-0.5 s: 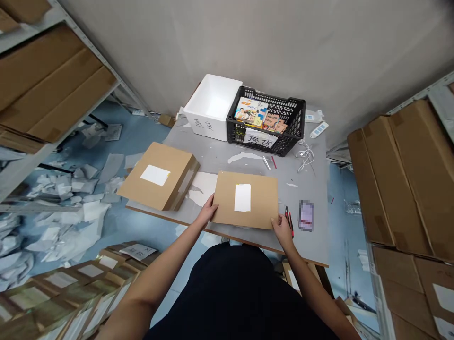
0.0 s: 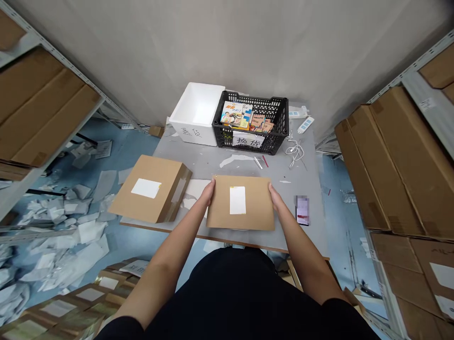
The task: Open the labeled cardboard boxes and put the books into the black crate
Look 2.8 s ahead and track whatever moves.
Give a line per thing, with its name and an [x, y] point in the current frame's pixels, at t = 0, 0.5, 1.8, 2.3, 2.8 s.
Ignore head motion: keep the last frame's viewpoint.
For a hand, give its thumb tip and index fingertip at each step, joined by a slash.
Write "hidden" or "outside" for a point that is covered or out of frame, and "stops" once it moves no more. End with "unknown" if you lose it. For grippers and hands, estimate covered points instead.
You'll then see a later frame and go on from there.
taped cardboard box with white labels: [241, 202] [245, 190] [243, 203] [247, 203] [247, 203]
left hand: [214, 178]/[220, 184] [206, 181]/[212, 178] [209, 185]/[218, 187] [205, 197]/[213, 191] [215, 185]/[222, 189]

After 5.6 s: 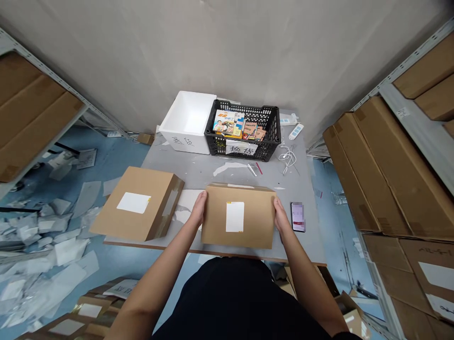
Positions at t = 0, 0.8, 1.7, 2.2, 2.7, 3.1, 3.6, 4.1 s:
taped cardboard box with white labels: [238, 215] [239, 215] [238, 219] [241, 220] [239, 221] [236, 221] [230, 224] [231, 224]
red and black utility knife: [287, 231] [287, 231] [293, 232] [295, 230] [279, 238] [167, 256] [149, 250] [153, 243]
left hand: [206, 192]/[210, 193] [204, 215]/[202, 207] [206, 226]/[200, 217] [209, 232]/[199, 222] [208, 233]/[200, 222] [207, 235]/[198, 224] [206, 235]/[198, 224] [207, 237]/[207, 228]
right hand: [279, 198]/[273, 193] [275, 228]/[278, 216] [285, 232]/[287, 227] [281, 232]/[283, 232] [279, 227]/[280, 210] [232, 226]/[220, 216] [226, 221]/[213, 213] [227, 220]/[213, 212]

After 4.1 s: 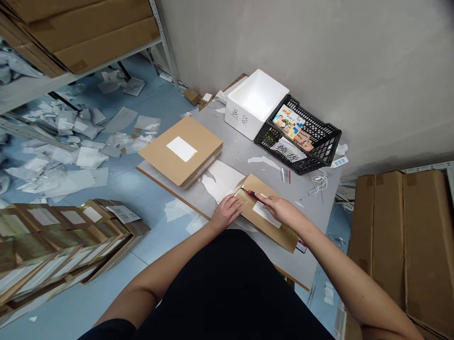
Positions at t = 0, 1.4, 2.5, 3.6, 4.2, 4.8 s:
red and black utility knife: [257, 196] [263, 203] [303, 235] [319, 248] [327, 264] [317, 256]
left hand: [240, 212]/[244, 205] [240, 211]/[244, 206] [239, 209]/[245, 205] [240, 210]/[245, 206] [248, 213]/[251, 205] [270, 238]/[285, 218]
right hand: [265, 207]/[255, 194] [279, 214]/[262, 201] [325, 250]/[304, 233] [341, 266]/[320, 249] [334, 280]/[328, 260] [317, 268]/[317, 252]

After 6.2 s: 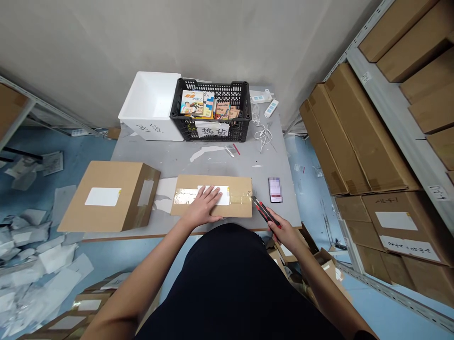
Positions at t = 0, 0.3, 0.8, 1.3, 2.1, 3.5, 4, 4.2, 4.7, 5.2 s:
taped cardboard box with white labels: [212, 196] [213, 196] [213, 197] [213, 196] [212, 196] [212, 197] [206, 198] [189, 202] [183, 203] [199, 201]
red and black utility knife: [265, 212] [264, 215] [265, 220] [268, 208] [265, 215] [250, 174] [241, 205] [227, 205] [193, 152] [244, 182]
left hand: [221, 219]/[223, 194] [221, 218]/[224, 194] [222, 219]/[224, 194] [222, 219]/[224, 195] [221, 218]/[223, 194] [188, 213]/[187, 205] [183, 186]/[176, 174] [174, 187]/[166, 174] [177, 242]/[172, 231] [161, 214]/[156, 203]
right hand: [268, 222]/[267, 208] [267, 226]/[266, 211] [269, 231]/[267, 215] [270, 217]/[269, 204] [266, 226]/[266, 211] [251, 178]/[249, 177] [240, 211]/[242, 205] [228, 208]/[229, 203] [193, 153]/[195, 152] [244, 187]/[244, 183]

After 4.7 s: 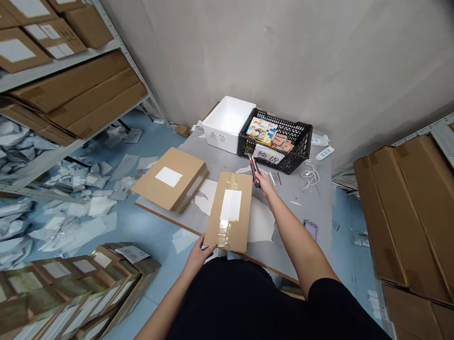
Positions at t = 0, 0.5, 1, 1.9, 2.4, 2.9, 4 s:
taped cardboard box with white labels: [230, 211] [245, 215] [253, 210] stops
red and black utility knife: [254, 170] [292, 216] [297, 239] [302, 239] [300, 244] [300, 248] [302, 250]
left hand: [215, 244]/[210, 231] [211, 212]/[208, 200] [234, 193]/[234, 183] [255, 234]/[263, 213] stops
right hand: [255, 171]/[254, 171] [291, 221]/[290, 217] [298, 244]/[296, 238] [305, 245]/[303, 233] [303, 251]/[301, 237] [304, 258]/[300, 242] [301, 253]/[305, 246]

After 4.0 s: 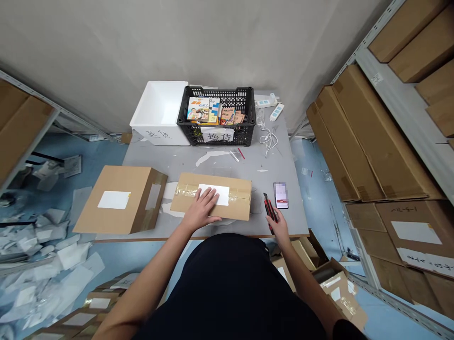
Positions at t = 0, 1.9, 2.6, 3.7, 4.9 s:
taped cardboard box with white labels: [212, 196] [218, 180] [220, 183] [223, 205] [217, 202]
red and black utility knife: [270, 212] [256, 207] [256, 207] hidden hidden
left hand: [221, 219]/[221, 195] [184, 179]/[193, 179] [196, 183]/[192, 175] [196, 225]/[195, 223] [201, 222]/[202, 213]
right hand: [268, 216]/[272, 207] [250, 174]/[247, 169] [244, 173]/[245, 168] [248, 227]/[248, 224] unknown

